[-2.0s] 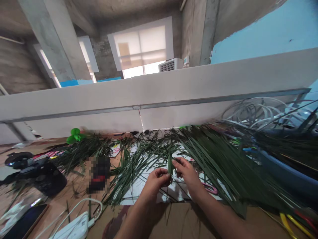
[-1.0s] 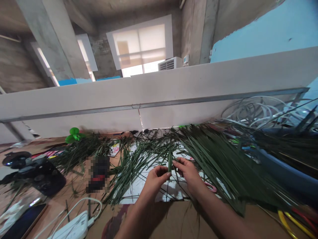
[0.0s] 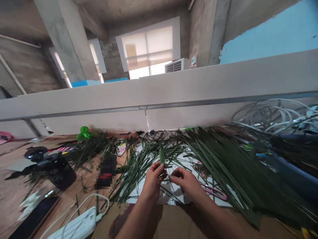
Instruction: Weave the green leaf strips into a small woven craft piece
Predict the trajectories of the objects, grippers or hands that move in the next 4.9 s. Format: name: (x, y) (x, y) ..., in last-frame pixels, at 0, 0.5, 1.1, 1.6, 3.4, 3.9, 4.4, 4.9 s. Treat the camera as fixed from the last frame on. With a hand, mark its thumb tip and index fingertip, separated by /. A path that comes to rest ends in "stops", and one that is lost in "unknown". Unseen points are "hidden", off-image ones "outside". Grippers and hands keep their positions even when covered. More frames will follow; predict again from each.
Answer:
small woven green leaf piece: (162, 157) (161, 157) (160, 161) (163, 163) (156, 164) (158, 166) (155, 163) (151, 157)
left hand: (165, 164)/(163, 164) (165, 164)/(163, 163) (161, 161)/(160, 163) (163, 162)/(164, 164) (151, 159)/(162, 169) (156, 161)/(161, 168) (162, 164)/(162, 167) (159, 159)/(153, 161)
right hand: (169, 177)/(173, 178) (169, 182)/(170, 179) (172, 170)/(170, 172) (172, 170)/(170, 170) unknown

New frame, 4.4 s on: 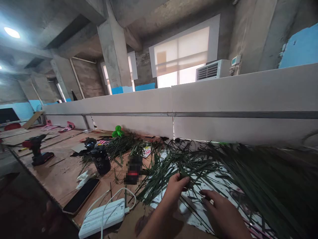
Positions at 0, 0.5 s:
small woven green leaf piece: (184, 173) (179, 166)
left hand: (192, 177)/(190, 179) (189, 171)/(181, 170)

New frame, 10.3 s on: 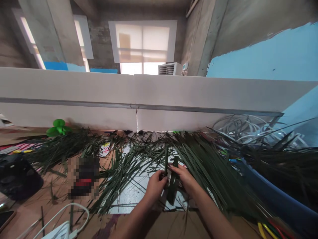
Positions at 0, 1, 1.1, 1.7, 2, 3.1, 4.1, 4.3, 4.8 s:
folded dark green leaf strip: hidden (172, 167) (170, 165) (172, 167) (173, 166) (175, 177) (159, 165) (151, 161) (156, 160)
left hand: (168, 177)/(169, 175) (163, 172)/(165, 174) (162, 171)/(163, 170) (168, 174)/(170, 176) (170, 172)/(169, 176) (173, 175)/(174, 176) (166, 163)/(164, 166) (160, 160)/(158, 162) (164, 158)/(161, 160)

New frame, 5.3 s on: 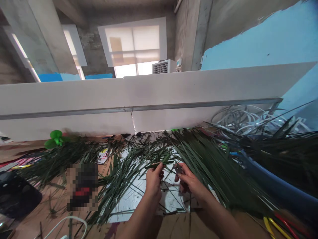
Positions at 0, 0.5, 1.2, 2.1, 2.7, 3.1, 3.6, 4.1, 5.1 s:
folded dark green leaf strip: (156, 165) (160, 167) (165, 170) (174, 171) (176, 176) (171, 171) (175, 176) stops
small metal stapler: (178, 169) (175, 171) (179, 170) (191, 167) (190, 168) (183, 167) stops
left hand: (164, 162)/(163, 165) (168, 165)/(166, 166) (172, 168)/(170, 169) (170, 178)/(176, 172) (178, 177)/(179, 179) (175, 170)/(172, 169) (180, 175)/(176, 174) (179, 172)/(176, 173) (179, 172)/(175, 173)
right hand: (176, 173)/(174, 168) (175, 171)/(173, 176) (177, 168)/(178, 175) (181, 166)/(183, 167) (180, 170)/(181, 166) (182, 165)/(181, 171) (180, 167)/(180, 173) (184, 163)/(181, 168) (183, 165)/(177, 169)

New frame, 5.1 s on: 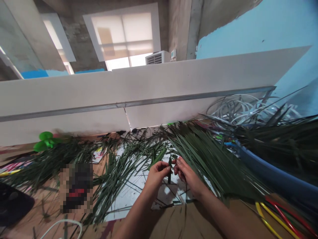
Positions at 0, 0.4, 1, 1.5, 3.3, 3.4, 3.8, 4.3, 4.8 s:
folded dark green leaf strip: (169, 171) (172, 172) (172, 173) (170, 187) stops
broad green leaf strip: (158, 157) (158, 157) (158, 157) (159, 157) (170, 153) (171, 154) (176, 162) (173, 165) (174, 162)
left hand: (173, 167)/(170, 168) (175, 169)/(172, 170) (175, 170)/(172, 170) (157, 167)/(161, 166) (165, 161)/(164, 166) (167, 163)/(165, 166) (174, 169)/(171, 170) (174, 167)/(172, 171) (173, 168)/(169, 172)
right hand: (177, 159)/(172, 164) (175, 161)/(175, 169) (176, 160)/(175, 165) (179, 158)/(177, 162) (179, 162)/(183, 162) (181, 163)/(183, 155) (177, 160)/(178, 159) (176, 162)/(177, 166) (174, 165)/(175, 165)

